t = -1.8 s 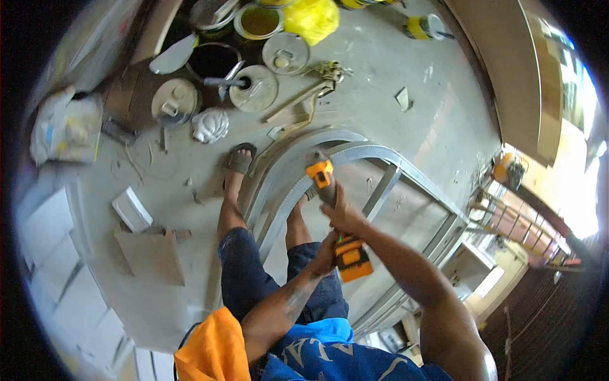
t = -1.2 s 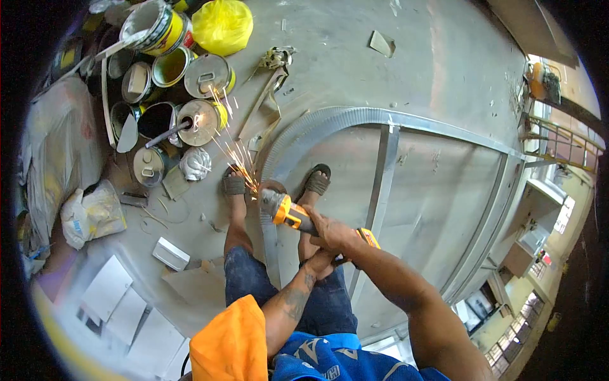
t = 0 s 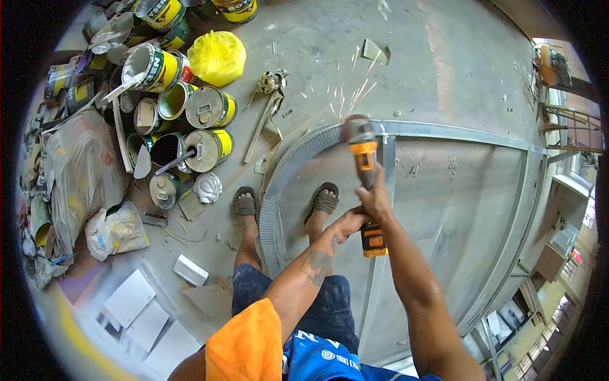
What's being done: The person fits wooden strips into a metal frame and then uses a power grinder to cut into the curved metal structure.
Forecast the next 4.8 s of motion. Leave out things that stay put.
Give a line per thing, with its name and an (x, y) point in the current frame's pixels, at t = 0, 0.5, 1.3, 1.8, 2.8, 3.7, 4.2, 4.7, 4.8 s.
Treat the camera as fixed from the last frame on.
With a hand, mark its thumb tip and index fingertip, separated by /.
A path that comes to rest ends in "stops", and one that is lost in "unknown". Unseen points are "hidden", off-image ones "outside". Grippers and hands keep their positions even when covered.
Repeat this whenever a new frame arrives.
orange cordless angle grinder: (367, 183) (322, 212) (305, 253) (327, 207) (376, 225) (349, 249) (323, 241) (309, 244) (307, 244)
left hand: (376, 215)/(378, 211) (345, 225)/(350, 219) (340, 268)/(338, 252) (347, 235)/(352, 226) (312, 232)/(302, 218) (301, 228)/(294, 237) (333, 255)/(332, 264) (315, 244)/(317, 254) (313, 244)/(316, 253)
right hand: (359, 187)/(376, 160) (316, 225)/(310, 189) (304, 262)/(291, 236) (316, 216)/(325, 185) (366, 230)/(375, 218) (347, 243)/(346, 239) (318, 232)/(319, 228) (303, 227)/(300, 229) (300, 229)/(297, 230)

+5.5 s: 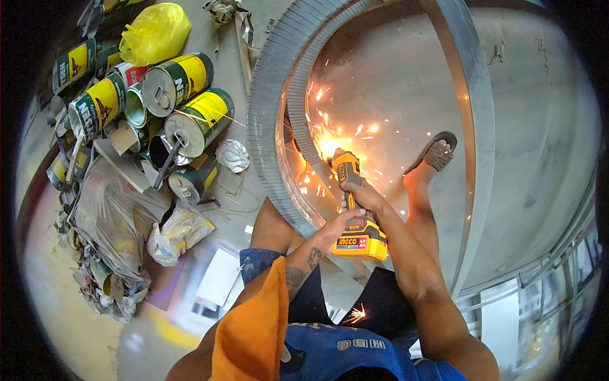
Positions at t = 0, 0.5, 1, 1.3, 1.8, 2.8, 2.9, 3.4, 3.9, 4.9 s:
right hand: (341, 182)/(342, 181) (343, 185)/(343, 185) (343, 182)/(344, 182) (347, 181)/(347, 183) (338, 168)/(343, 173) (340, 167)/(347, 176) (340, 166)/(347, 174) stops

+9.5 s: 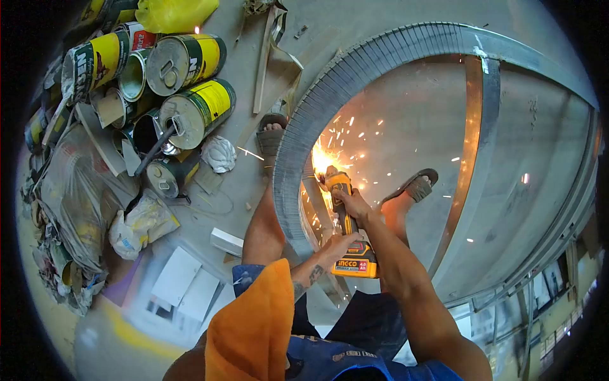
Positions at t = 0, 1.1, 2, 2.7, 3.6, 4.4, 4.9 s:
left hand: (360, 233)/(363, 242) (284, 125)/(285, 130) (356, 219)/(359, 226) unknown

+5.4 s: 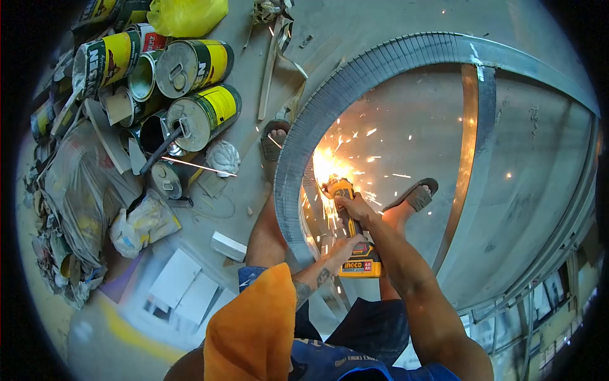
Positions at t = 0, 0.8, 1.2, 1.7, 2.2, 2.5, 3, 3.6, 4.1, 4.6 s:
right hand: (334, 193)/(345, 194) (336, 197)/(349, 197) (339, 199)/(348, 202) (338, 197)/(347, 198) (336, 193)/(346, 194) (334, 188)/(344, 189) stops

